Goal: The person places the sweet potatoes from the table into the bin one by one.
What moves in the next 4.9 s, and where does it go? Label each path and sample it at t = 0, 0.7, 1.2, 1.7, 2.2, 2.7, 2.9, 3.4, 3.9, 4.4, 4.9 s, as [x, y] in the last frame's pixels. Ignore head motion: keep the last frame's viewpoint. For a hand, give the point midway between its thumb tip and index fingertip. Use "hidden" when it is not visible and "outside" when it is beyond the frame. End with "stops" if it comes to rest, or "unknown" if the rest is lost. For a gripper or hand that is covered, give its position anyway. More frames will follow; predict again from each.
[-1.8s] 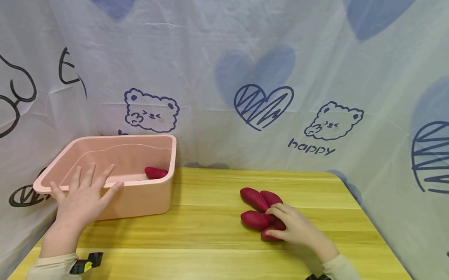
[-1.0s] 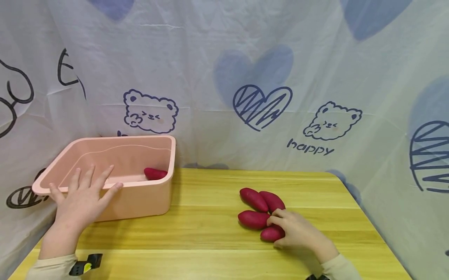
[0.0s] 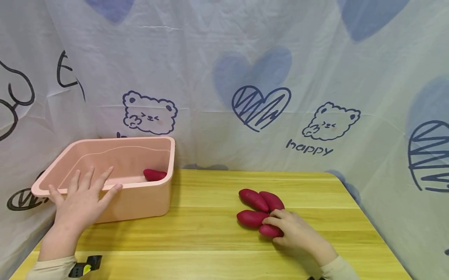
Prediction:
purple-red sweet potato: [272, 230] [269, 225] [264, 223] [258, 221] [249, 215] [240, 208] [234, 205] [221, 200] [209, 193] [199, 186] [188, 177]
right hand: [264, 227] [262, 221] [257, 220] [250, 216] [240, 211] [231, 204] [227, 202] [215, 197] [204, 192] [194, 185] [185, 176]

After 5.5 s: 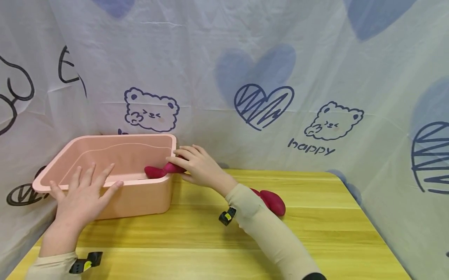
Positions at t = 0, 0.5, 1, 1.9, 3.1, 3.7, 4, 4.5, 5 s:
purple-red sweet potato: [176, 166] [173, 157] [167, 154] [150, 158] [152, 172] stops
right hand: [174, 165] [171, 157] [166, 154] [148, 157] [146, 159] [148, 158] [151, 156] [158, 155] [165, 157]

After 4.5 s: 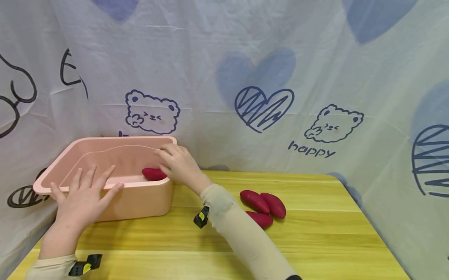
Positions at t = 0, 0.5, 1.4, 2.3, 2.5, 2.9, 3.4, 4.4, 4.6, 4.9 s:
right hand: [158, 156] [165, 158] [180, 170] [201, 187] [207, 192] [217, 198] [227, 206] [234, 215] stops

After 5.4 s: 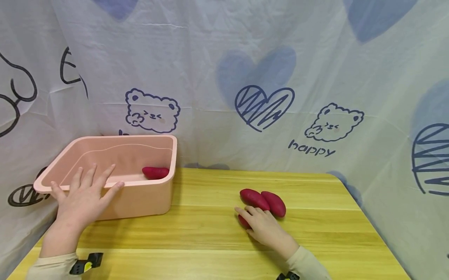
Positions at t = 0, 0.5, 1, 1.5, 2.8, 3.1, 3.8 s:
purple-red sweet potato: [253, 220] [252, 220] [252, 219] [248, 215] [231, 205] [227, 202] [212, 192]
right hand: [239, 215] [238, 215] [237, 215] [233, 212] [216, 203] [212, 201] [197, 193]

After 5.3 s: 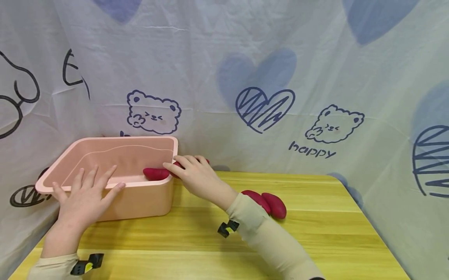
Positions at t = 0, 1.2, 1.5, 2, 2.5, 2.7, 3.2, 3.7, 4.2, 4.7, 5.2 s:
purple-red sweet potato: [189, 165] [167, 157] [161, 157] [153, 157] [149, 160] [149, 161] [155, 173] stops
right hand: [172, 169] [151, 158] [147, 160] [141, 161] [139, 163] [139, 163] [140, 163] [140, 161] [144, 159] [150, 159] [159, 160]

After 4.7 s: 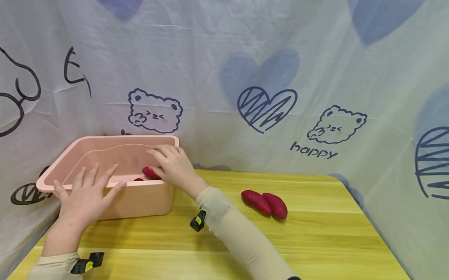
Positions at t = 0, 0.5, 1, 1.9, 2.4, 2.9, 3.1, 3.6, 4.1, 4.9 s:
right hand: [151, 158] [160, 159] [173, 161] [197, 173] [207, 181] [215, 184] [218, 185] [225, 187] [230, 190] [236, 193]

